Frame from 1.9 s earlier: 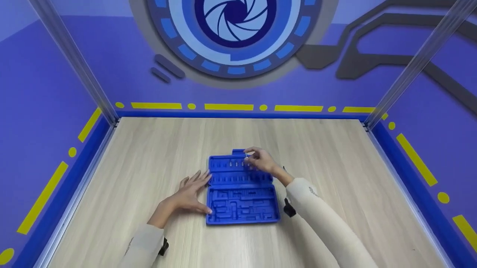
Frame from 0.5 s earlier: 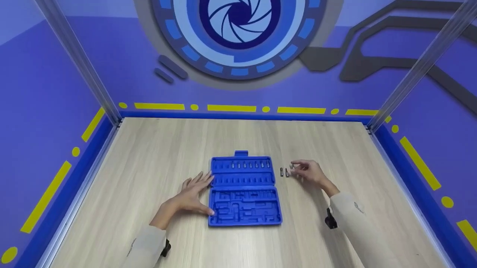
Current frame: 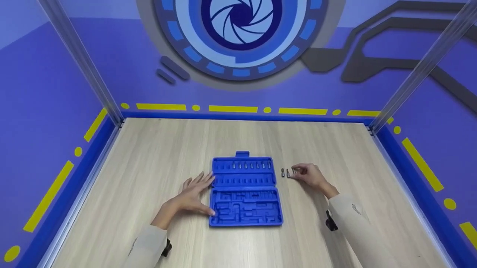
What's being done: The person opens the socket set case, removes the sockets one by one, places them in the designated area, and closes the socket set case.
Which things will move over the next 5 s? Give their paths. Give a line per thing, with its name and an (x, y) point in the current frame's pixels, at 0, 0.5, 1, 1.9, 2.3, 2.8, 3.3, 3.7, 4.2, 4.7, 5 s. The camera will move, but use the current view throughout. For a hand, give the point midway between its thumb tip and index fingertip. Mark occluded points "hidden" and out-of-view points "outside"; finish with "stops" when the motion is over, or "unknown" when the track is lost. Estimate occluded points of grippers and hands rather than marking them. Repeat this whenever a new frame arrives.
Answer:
right hand: (295, 174) (294, 175) (295, 173) (272, 164) (256, 167) (247, 170) (240, 168) stops

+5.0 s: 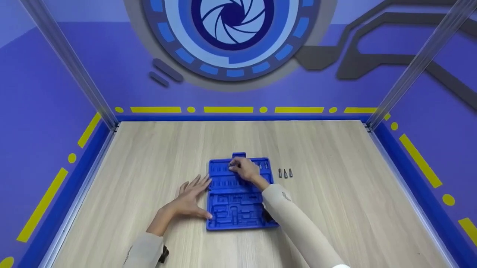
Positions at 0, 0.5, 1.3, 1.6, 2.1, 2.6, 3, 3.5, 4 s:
small silver bit socket: (230, 165) (233, 165) (257, 164) (269, 164) (287, 164) (294, 168) (296, 172) stops
right hand: (233, 170) (235, 168) (259, 164) (272, 165) (289, 166) (295, 170) stops

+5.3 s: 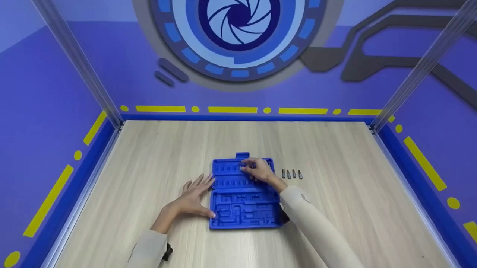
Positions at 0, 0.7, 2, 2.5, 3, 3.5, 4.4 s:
small silver bit socket: (241, 167) (241, 166) (241, 161) (249, 162) (266, 160) (284, 160) (303, 169)
right hand: (244, 168) (243, 168) (242, 166) (252, 164) (268, 162) (285, 164) (304, 172)

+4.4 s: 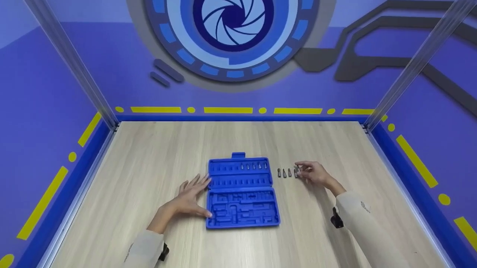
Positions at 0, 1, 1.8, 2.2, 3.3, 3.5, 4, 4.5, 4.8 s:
right hand: (299, 171) (302, 174) (264, 165) (250, 168) (245, 168) (245, 167) (245, 170) (249, 169) (251, 167)

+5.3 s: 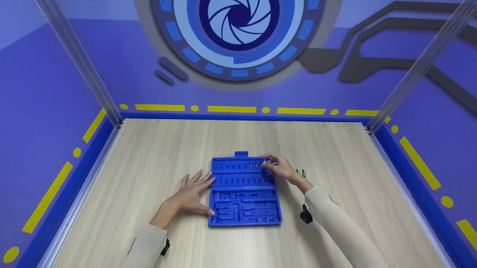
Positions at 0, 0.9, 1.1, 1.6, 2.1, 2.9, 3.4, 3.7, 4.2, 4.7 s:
small silver bit socket: (265, 161) (288, 163) (295, 164) (306, 167) (310, 172) stops
right hand: (267, 164) (289, 167) (296, 168) (308, 171) (311, 175) (310, 174) (307, 165) (292, 163) (266, 163) (255, 165)

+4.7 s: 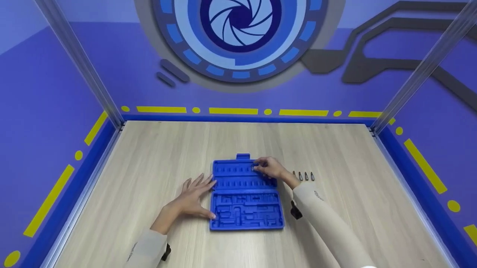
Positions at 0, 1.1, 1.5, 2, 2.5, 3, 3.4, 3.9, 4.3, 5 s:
small silver bit socket: (253, 167) (253, 166) (254, 167) (257, 163) (272, 163) (293, 163) (311, 165) (323, 173) (320, 176) (317, 176)
right hand: (257, 168) (255, 170) (257, 172) (260, 168) (274, 165) (295, 165) (312, 168) (324, 175) (321, 178) (318, 177)

